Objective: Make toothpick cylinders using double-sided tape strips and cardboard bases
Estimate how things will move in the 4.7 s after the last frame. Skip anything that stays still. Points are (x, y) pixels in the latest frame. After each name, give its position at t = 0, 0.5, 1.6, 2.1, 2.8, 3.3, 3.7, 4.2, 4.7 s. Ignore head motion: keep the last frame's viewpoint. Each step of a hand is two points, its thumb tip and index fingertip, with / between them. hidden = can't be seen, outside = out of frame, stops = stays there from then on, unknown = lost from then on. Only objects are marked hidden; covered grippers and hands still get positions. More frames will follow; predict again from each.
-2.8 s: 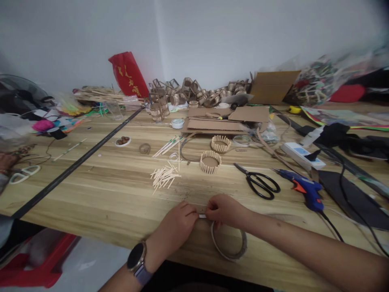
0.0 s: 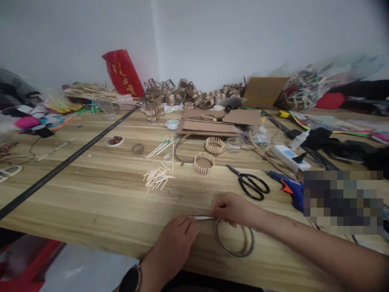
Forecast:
double-sided tape roll: (234, 236) (253, 240) (251, 238) (251, 237) (242, 238) (260, 237) (280, 242) stops
narrow cardboard strip with white tape: (208, 218) (220, 219) (220, 218) (219, 218) (218, 219) (224, 219) (227, 220) stops
left hand: (188, 230)/(199, 229) (193, 230)/(202, 222) (196, 231)/(201, 221) (200, 230)/(207, 221) (211, 233)/(215, 226) (209, 231)/(214, 227) (214, 232)/(221, 221) stops
right hand: (213, 214)/(218, 223) (225, 222)/(235, 225) (227, 219)/(235, 225) (228, 219)/(235, 224) (219, 220)/(225, 226) (235, 221)/(233, 219) (243, 222)/(254, 224) (248, 219)/(253, 223) (248, 219)/(253, 223)

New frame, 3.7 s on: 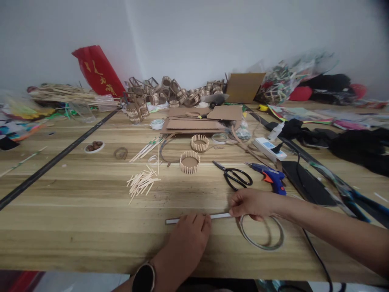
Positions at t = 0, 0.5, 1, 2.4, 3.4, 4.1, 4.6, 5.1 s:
double-sided tape roll: (261, 231) (262, 229) (262, 230) (252, 231) (259, 230) (262, 224) (262, 194) (266, 170)
narrow cardboard strip with white tape: (214, 217) (215, 217) (215, 217) (190, 217) (190, 218) (198, 216) (209, 189) (205, 169)
left hand: (201, 231)/(208, 218) (202, 231)/(209, 219) (203, 230)/(208, 219) (203, 229)/(208, 225) (204, 228)/(212, 218) (192, 210)/(194, 208) (173, 195)/(173, 200) (172, 159)/(173, 158)
right hand: (228, 216)/(238, 217) (233, 213)/(238, 216) (233, 212)/(238, 216) (225, 217)/(233, 222) (235, 215)/(238, 221) (239, 210)/(241, 214) (244, 182)/(249, 188) (253, 163)/(255, 170)

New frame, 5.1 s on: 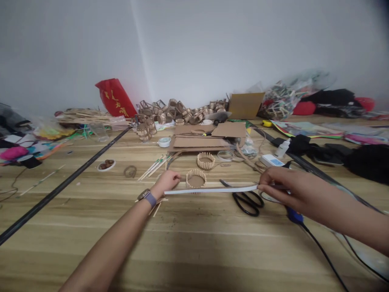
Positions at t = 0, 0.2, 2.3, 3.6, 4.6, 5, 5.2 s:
double-sided tape roll: (275, 193) (275, 192) hidden (226, 204) (238, 200) (236, 210) (234, 212)
narrow cardboard strip with white tape: (213, 190) (212, 181) hidden hidden (183, 208) (175, 226) (174, 226)
toothpick cylinder with cardboard base: (196, 180) (190, 173) (198, 200) (193, 195) (184, 195) stops
left hand: (179, 177)/(180, 176) (173, 168)/(171, 164) (185, 208)/(194, 198) (204, 207)/(199, 206) (216, 201)/(216, 207) (211, 204)/(213, 211) (210, 205)/(211, 212)
right hand: (260, 185)/(264, 192) (260, 179)/(264, 184) (224, 216)/(219, 221) (217, 203)/(209, 205) (229, 206)/(218, 205) (227, 209)/(216, 209) (225, 210)/(214, 210)

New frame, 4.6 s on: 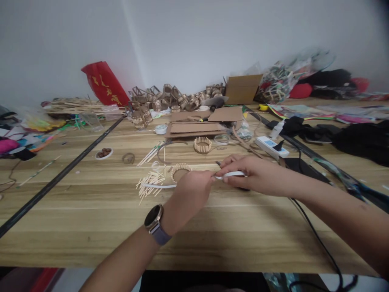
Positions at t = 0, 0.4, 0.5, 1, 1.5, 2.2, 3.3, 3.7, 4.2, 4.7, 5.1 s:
double-sided tape roll: (232, 174) (231, 184) (229, 186) (219, 187) (213, 196) (216, 196) (223, 202) (224, 201) (227, 191) (227, 191) (230, 185)
narrow cardboard strip with white tape: (181, 186) (175, 201) (174, 202) (174, 192) (175, 186) (174, 184) (171, 184) (172, 185) (184, 194) (193, 201) (191, 200)
black scissors: (236, 175) (236, 175) (236, 175) (236, 175) (234, 172) hidden (257, 215) (256, 215) (265, 196) (250, 173) (253, 172)
left hand: (212, 178)/(212, 184) (208, 181)/(209, 187) (207, 182)/(208, 189) (204, 180)/(204, 190) (208, 183)/(209, 180) (209, 185)/(210, 183) (214, 192)/(217, 189) (214, 193)/(217, 189) (230, 205)/(219, 203) (225, 208)/(226, 210) (224, 201)/(228, 202)
right hand: (223, 180)/(214, 180) (222, 183)/(212, 184) (220, 184)/(211, 185) (216, 189)/(211, 172) (237, 178)/(233, 175) unknown

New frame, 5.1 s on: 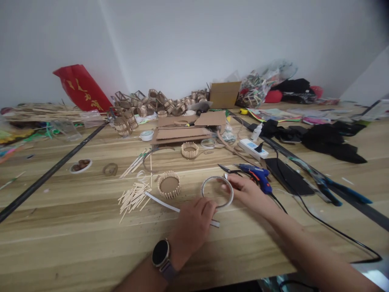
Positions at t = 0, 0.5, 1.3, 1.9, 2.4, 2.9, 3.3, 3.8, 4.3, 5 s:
double-sided tape roll: (217, 192) (217, 194) (223, 169) (224, 158) stops
narrow cardboard strip with white tape: (179, 211) (179, 212) (178, 211) (177, 210) (174, 181) (183, 168) (172, 161) (158, 162) (163, 166) (162, 165)
black scissors: (236, 174) (236, 174) (236, 174) (236, 174) (236, 174) (236, 174) (244, 184) (197, 193) (197, 198) (197, 198)
left hand: (213, 209)/(217, 209) (213, 212)/(216, 212) (210, 213)/(212, 212) (207, 210)/(213, 203) (205, 202)/(217, 189) (198, 190)/(204, 182) (188, 185)/(189, 170) (181, 181)/(173, 164) (183, 185)/(177, 168) (182, 186)/(176, 169)
right hand: (222, 186)/(219, 186) (243, 170)/(239, 161) (229, 165)/(229, 162) (233, 155)/(234, 153) (210, 188)/(215, 196) (213, 194)/(210, 195) (246, 187)/(239, 178) (190, 194)/(191, 193) (195, 201)/(189, 201) (194, 200)/(189, 203)

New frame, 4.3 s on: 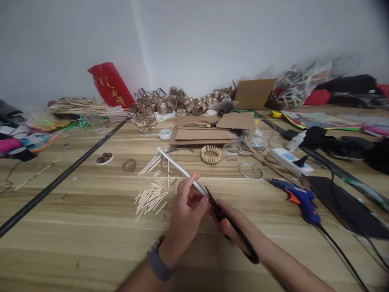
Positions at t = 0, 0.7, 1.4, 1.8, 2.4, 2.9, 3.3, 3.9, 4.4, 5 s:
narrow cardboard strip with white tape: (183, 171) (182, 170) (181, 168) (182, 169) (183, 172) (184, 165) (185, 165) (189, 166) (190, 167) (190, 169)
left hand: (205, 197)/(198, 175) (204, 197)/(197, 176) (203, 199)/(198, 176) (203, 200)/(198, 176) (197, 191)/(193, 175) (201, 195)/(199, 176) (202, 196)/(199, 177) (205, 199)/(203, 178) (206, 199)/(203, 178) (200, 192)/(199, 178)
right hand: (221, 221)/(210, 216) (221, 221)/(210, 218) (221, 224)/(211, 223) (214, 225)/(212, 223) (210, 224)/(211, 222) (219, 226)/(211, 223) (211, 224)/(214, 226) (217, 226)/(213, 225) (216, 227)/(215, 227) (216, 226)/(213, 229)

